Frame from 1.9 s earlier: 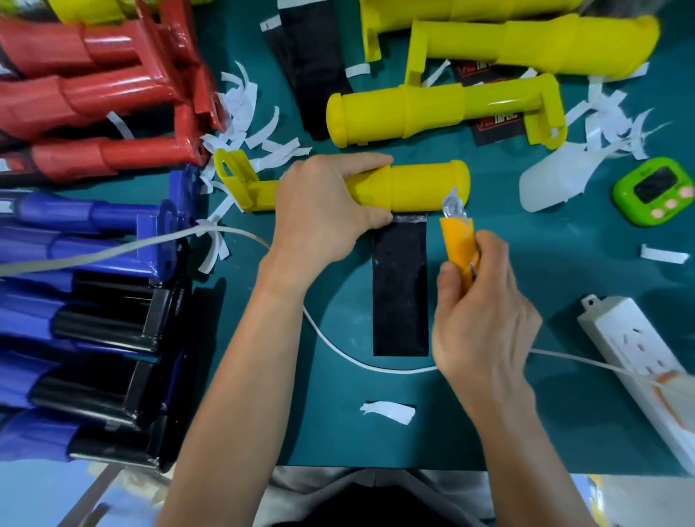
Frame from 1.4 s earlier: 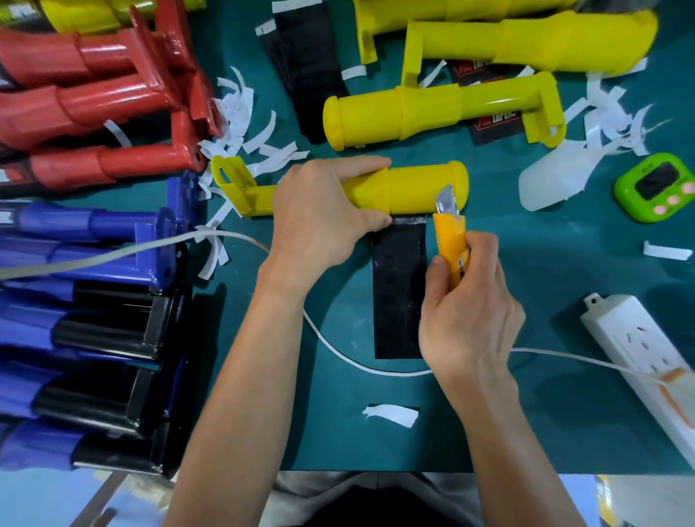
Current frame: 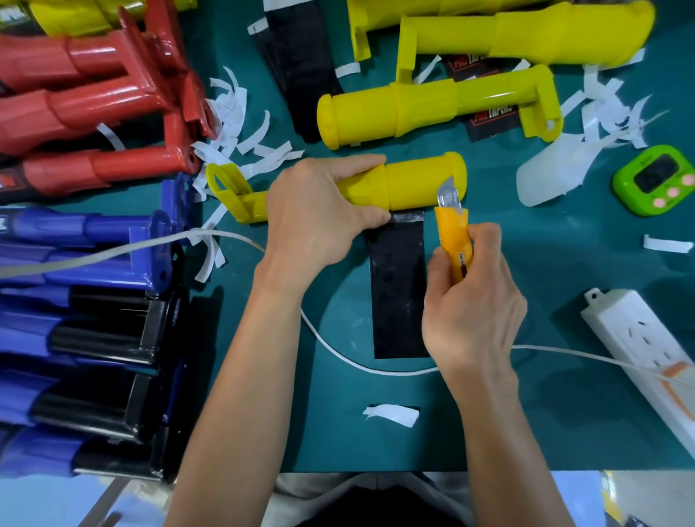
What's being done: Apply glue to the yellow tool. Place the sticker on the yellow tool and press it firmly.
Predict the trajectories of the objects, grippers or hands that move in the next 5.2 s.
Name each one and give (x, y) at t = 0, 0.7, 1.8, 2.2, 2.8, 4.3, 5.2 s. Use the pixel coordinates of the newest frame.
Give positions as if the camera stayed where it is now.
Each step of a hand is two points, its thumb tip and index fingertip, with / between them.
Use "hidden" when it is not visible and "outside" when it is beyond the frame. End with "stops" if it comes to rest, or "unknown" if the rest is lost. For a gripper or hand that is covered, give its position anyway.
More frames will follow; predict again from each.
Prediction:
black ProTaper sticker: (397, 287) (397, 287) (421, 250) (424, 253) (421, 250) (421, 254) (425, 255)
orange utility knife: (455, 241) (527, 271) stops
left hand: (395, 210)/(378, 150) (397, 201)/(379, 142) (357, 211)/(383, 147) (382, 165)/(385, 152) (389, 163)/(382, 148) (381, 192)/(388, 152) (411, 167)/(393, 156)
right hand: (443, 248)/(459, 256) (376, 267)/(412, 270) (439, 231)/(425, 230) (444, 233)/(436, 214) (442, 233)/(430, 220) (457, 173)/(439, 146) (434, 171)/(431, 148)

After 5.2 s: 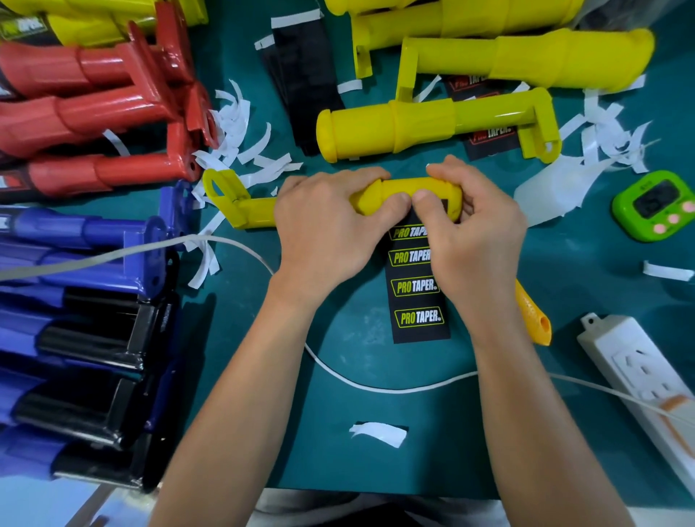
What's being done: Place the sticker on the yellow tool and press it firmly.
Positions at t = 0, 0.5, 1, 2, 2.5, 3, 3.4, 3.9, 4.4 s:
yellow tube tool with bracket: (347, 202) (347, 202) (347, 201) (349, 198) (337, 187) (353, 198) (437, 262) (412, 272) (403, 266)
black ProTaper sticker: (417, 272) (416, 273) (415, 272) (412, 262) (412, 247) (458, 206) (508, 168) (473, 173) (398, 167)
left hand: (406, 183)/(390, 172) (403, 179)/(389, 164) (399, 178)/(389, 163) (384, 226)/(380, 164) (380, 220)/(371, 152) (407, 228)/(391, 144) (444, 220)/(469, 262) (426, 198)/(495, 297) (391, 180)/(427, 182)
right hand: (430, 188)/(428, 165) (426, 191)/(441, 160) (432, 193)/(446, 159) (399, 255)/(449, 244) (422, 247)/(429, 255) (497, 198)/(496, 224) (576, 141)/(577, 150) (496, 95)/(519, 78) (431, 195)/(479, 124)

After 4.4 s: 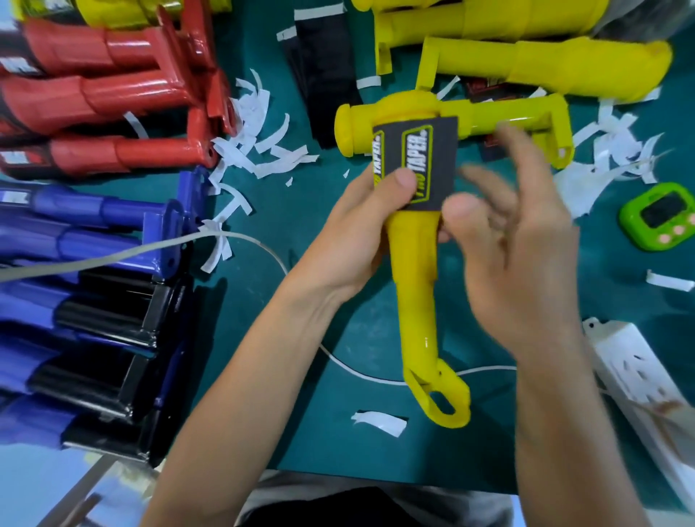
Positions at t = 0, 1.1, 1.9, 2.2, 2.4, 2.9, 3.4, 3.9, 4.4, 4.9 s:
yellow tube tool with bracket: (414, 261) (445, 238) (444, 241) (443, 244) (443, 244) (440, 245) (437, 247) (440, 250) (444, 236) (446, 236)
black ProTaper sticker: (415, 163) (366, 224) (369, 233) (367, 235) (366, 235) (365, 237) (368, 241) (367, 245) (378, 232) (379, 231)
left hand: (407, 176)/(442, 179) (369, 254)/(342, 209) (368, 256)/(356, 209) (360, 253)/(357, 217) (360, 253)/(358, 218) (359, 253)/(359, 222) (351, 248)/(357, 225) (371, 276)/(369, 223) (375, 265)/(372, 211) (376, 262)/(373, 208)
right hand: (447, 191)/(496, 125) (385, 248)/(398, 244) (383, 240)/(392, 250) (382, 245)/(391, 255) (384, 243)/(396, 250) (389, 244)/(395, 249) (383, 238)/(387, 207) (402, 233)/(385, 219) (442, 266)/(427, 209) (408, 232)/(418, 207)

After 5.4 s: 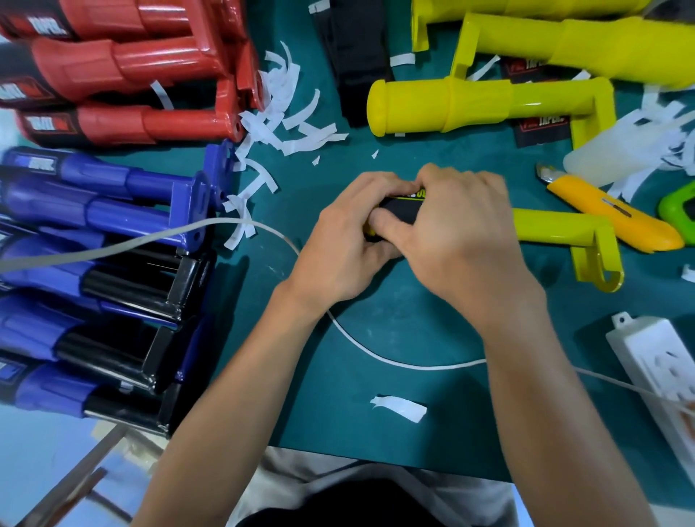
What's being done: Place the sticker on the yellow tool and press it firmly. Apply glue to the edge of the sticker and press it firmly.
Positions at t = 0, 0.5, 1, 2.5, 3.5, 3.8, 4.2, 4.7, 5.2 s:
translucent glue bottle: (608, 152) (608, 152) (615, 150) (544, 177) (522, 207) (514, 210) (512, 215) stops
left hand: (403, 239)/(404, 193) (408, 246)/(410, 190) (413, 236)/(417, 180) (408, 232)/(416, 179) (408, 237)/(402, 186) stops
right hand: (371, 199)/(421, 196) (436, 202)/(430, 171) (593, 162)/(612, 156) (543, 162)/(530, 166) (466, 186)/(467, 200) (464, 191)/(472, 193) (455, 199)/(466, 201) (455, 199)/(470, 194) (456, 203)/(461, 208)

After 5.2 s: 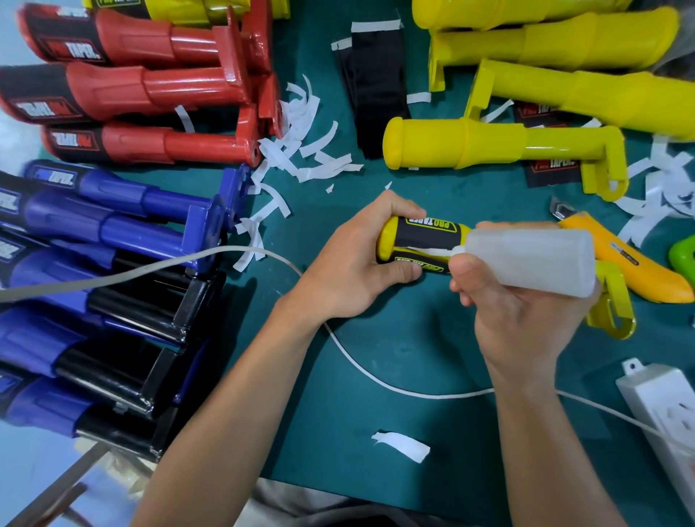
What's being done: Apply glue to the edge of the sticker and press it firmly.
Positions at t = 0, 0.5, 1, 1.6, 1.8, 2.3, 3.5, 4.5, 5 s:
translucent glue bottle: (525, 259) (526, 258) (529, 258) (532, 256) (534, 257) (540, 257) (556, 255) (570, 259) (571, 258)
right hand: (471, 243)/(473, 245) (474, 240)/(479, 241) (476, 240)/(476, 247) (480, 239)/(477, 248) (482, 240)/(478, 251) (489, 239)/(484, 250) (504, 240)/(507, 243) (506, 246)/(515, 244) (508, 244)/(521, 250)

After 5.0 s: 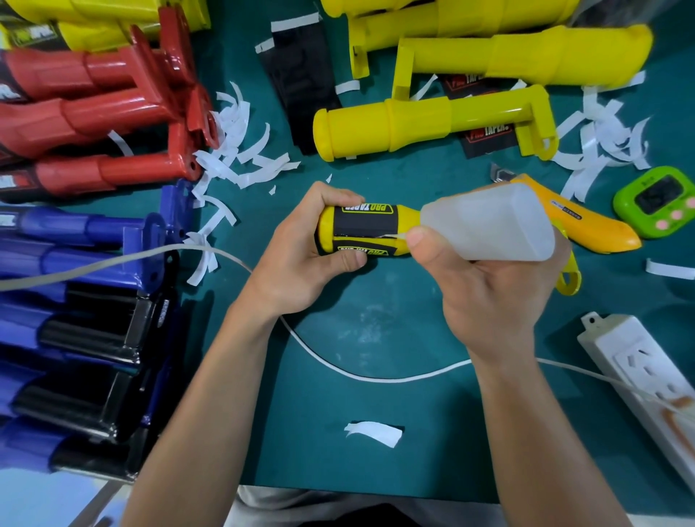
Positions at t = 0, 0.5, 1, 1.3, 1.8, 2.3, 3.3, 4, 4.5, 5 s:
translucent glue bottle: (485, 223) (487, 220) (494, 219) (501, 217) (514, 216) (489, 220) (543, 139) (510, 148) (488, 154) (488, 154)
right hand: (425, 219)/(440, 223) (426, 216)/(442, 208) (432, 216)/(442, 219) (436, 217)/(449, 225) (448, 215)/(459, 225) (422, 214)/(437, 225) (516, 130)/(487, 155) outside/(480, 15) (412, 240)/(418, 207) (383, 254)/(404, 205)

